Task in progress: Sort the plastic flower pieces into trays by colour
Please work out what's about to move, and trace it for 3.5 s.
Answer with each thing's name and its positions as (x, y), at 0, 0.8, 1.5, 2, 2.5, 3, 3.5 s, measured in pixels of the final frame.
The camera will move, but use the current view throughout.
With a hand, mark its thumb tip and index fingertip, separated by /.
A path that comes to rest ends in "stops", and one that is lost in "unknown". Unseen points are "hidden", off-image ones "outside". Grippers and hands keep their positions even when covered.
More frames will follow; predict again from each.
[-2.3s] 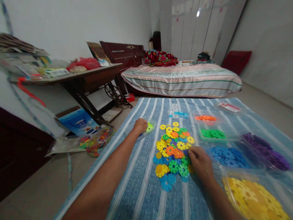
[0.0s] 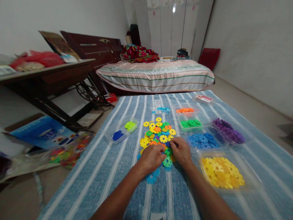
green flower piece: (168, 161) (162, 164) hidden hidden hidden hidden hidden
left hand: (164, 156)/(164, 158) (160, 164)/(159, 164) (165, 131)/(163, 133) (143, 154)/(141, 156) (143, 171)/(141, 171) (144, 170)/(141, 171) (146, 170)/(142, 173)

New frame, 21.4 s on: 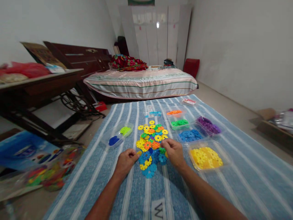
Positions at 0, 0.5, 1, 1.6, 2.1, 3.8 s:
left hand: (140, 155)/(137, 158) (167, 152)/(165, 154) (170, 147)/(173, 149) (166, 154)/(167, 156) (182, 155)/(184, 156) (167, 135)/(169, 132)
right hand: (163, 142)/(162, 148) (169, 138)/(167, 138) (169, 139)/(167, 139) (169, 138)/(166, 138) (169, 141)/(167, 142) (167, 141)/(165, 141)

